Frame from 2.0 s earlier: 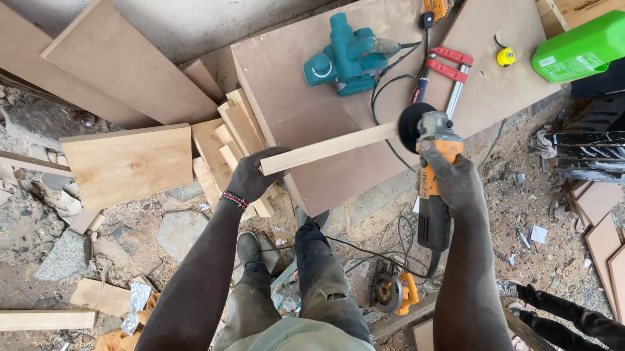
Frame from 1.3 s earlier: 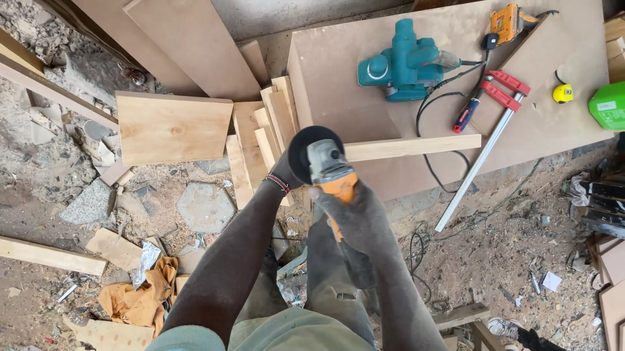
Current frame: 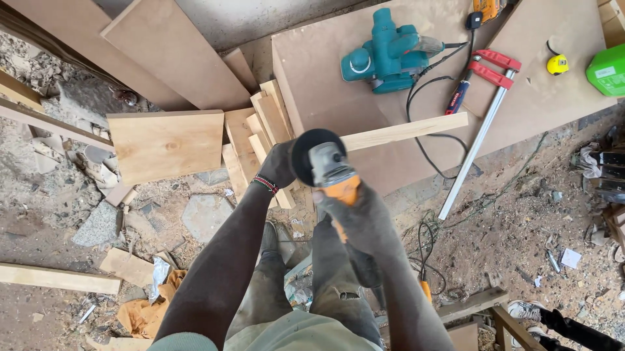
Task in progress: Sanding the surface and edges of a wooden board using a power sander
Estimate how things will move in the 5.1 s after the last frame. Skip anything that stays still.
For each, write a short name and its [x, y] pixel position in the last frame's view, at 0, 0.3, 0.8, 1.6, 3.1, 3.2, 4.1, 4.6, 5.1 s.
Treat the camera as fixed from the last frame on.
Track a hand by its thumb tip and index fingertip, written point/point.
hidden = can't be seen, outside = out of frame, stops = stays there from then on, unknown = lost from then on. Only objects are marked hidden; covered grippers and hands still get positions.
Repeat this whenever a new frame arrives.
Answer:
orange and grey angle grinder with sanding disc: [343, 190] [332, 211] [437, 282] [405, 240] [415, 217] [412, 218] [394, 210] [329, 219] [389, 210]
pale wooden board with dark knots: [381, 136] [380, 130] [311, 193] [343, 163] [360, 163] [357, 163] [350, 162] stops
left hand: [316, 161]/[317, 138] [313, 149]/[320, 128] [264, 183]/[263, 168] [299, 138]/[283, 146] [373, 150]/[352, 108] [372, 149]/[351, 107] [360, 136]/[344, 107] stops
right hand: [316, 191]/[330, 193] [308, 221]/[315, 214] [419, 282]/[416, 276] [391, 238]/[394, 238] [400, 213]/[403, 215] [399, 214]/[402, 216] [380, 209]/[386, 210] [320, 222]/[329, 221] [376, 208]/[380, 208]

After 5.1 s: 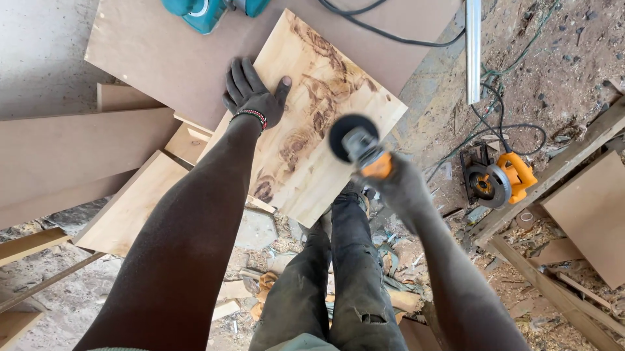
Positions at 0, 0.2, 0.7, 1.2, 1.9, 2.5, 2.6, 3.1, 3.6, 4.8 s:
orange and grey angle grinder with sanding disc: [376, 165] [409, 134] [317, 257] [422, 158] [336, 242] [361, 198] [331, 231] [376, 187] [356, 222] [323, 248]
right hand: [351, 179]/[364, 166] [382, 146]/[397, 147] [307, 273]/[322, 250] [394, 169]/[404, 154] [322, 259]/[335, 228] [337, 214]/[356, 192] [316, 248]/[329, 218] [354, 203]/[372, 181] [340, 239]/[353, 212] [312, 263]/[326, 238]

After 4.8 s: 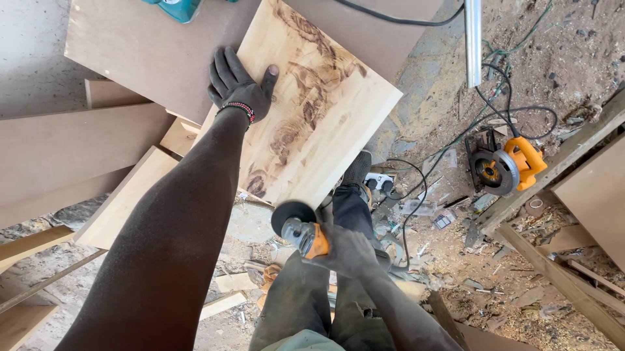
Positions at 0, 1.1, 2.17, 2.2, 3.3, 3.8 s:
orange and grey angle grinder with sanding disc: [316, 243] [294, 232] [292, 264] [294, 267] [345, 158] [281, 241]
right hand: [305, 258]/[320, 233] [287, 248]/[304, 227] [281, 283]/[300, 261] [282, 285]/[302, 264] [321, 177]/[338, 161] [272, 258]/[292, 236]

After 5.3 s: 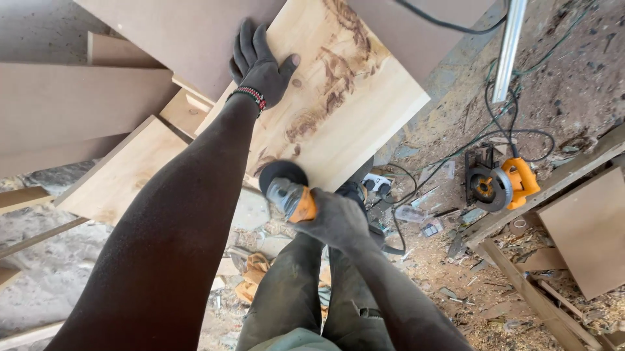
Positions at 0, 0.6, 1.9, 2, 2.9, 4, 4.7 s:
orange and grey angle grinder with sanding disc: [304, 206] [380, 117] [396, 102] [383, 102] [371, 111] [349, 145] [281, 209]
left hand: [295, 57]/[263, 27] [282, 63]/[261, 26] [285, 63]/[263, 26] [282, 59]/[267, 23] [275, 40]/[266, 24] stops
right hand: [288, 226]/[310, 204] [350, 129]/[365, 130] [368, 113]/[382, 116] [357, 114]/[371, 115] [341, 128]/[362, 124] [323, 158]/[344, 145] [269, 227]/[291, 206]

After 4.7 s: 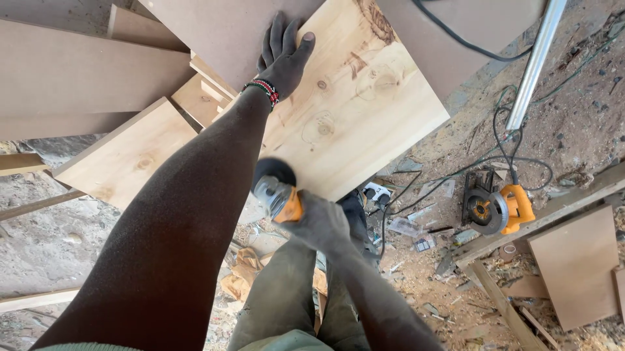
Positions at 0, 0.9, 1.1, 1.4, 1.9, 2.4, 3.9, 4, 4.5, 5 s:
orange and grey angle grinder with sanding disc: [289, 207] [339, 180] [300, 224] [362, 183] [368, 179] [345, 234] [431, 179] [447, 171] [316, 263] [370, 228]
left hand: [309, 37]/[299, 22] [308, 38]/[301, 23] [309, 38]/[299, 21] [309, 37]/[298, 19] [311, 42]/[300, 22] [310, 45]/[297, 24] [307, 38]/[288, 16] [308, 37]/[287, 16] [312, 42]/[286, 23] [310, 40]/[292, 18]
right hand: [275, 224]/[299, 205] [315, 195]/[337, 179] [287, 239]/[309, 222] [337, 194]/[361, 180] [342, 190]/[361, 177] [327, 246]/[346, 227] [401, 183]/[414, 181] [417, 174]/[430, 172] [303, 278]/[319, 251] [349, 242]/[369, 223]

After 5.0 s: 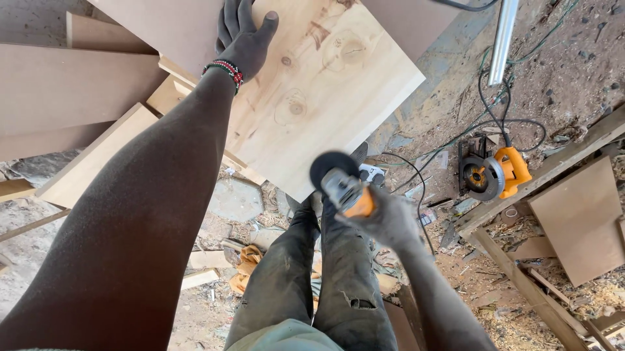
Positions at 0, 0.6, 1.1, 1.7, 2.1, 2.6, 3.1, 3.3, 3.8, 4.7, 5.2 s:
orange and grey angle grinder with sanding disc: [358, 204] [334, 166] [372, 107] [276, 192] [377, 81] [270, 188] [378, 88] [362, 117] [296, 163] [263, 230] [448, 211]
left hand: [270, 15]/outside [274, 15]/outside [272, 14]/outside [272, 13]/outside [270, 12]/outside [268, 9]/outside [269, 9]/outside [270, 10]/outside [271, 9]/outside [268, 8]/outside [304, 32]/outside
right hand: [338, 220]/[358, 200] [310, 181]/[333, 166] [340, 122]/[357, 112] [269, 209]/[288, 187] [348, 95]/[363, 89] [260, 206]/[284, 184] [349, 101]/[365, 103] [329, 128]/[347, 117] [280, 181]/[305, 164] [252, 249]/[278, 225] [415, 221]/[438, 228]

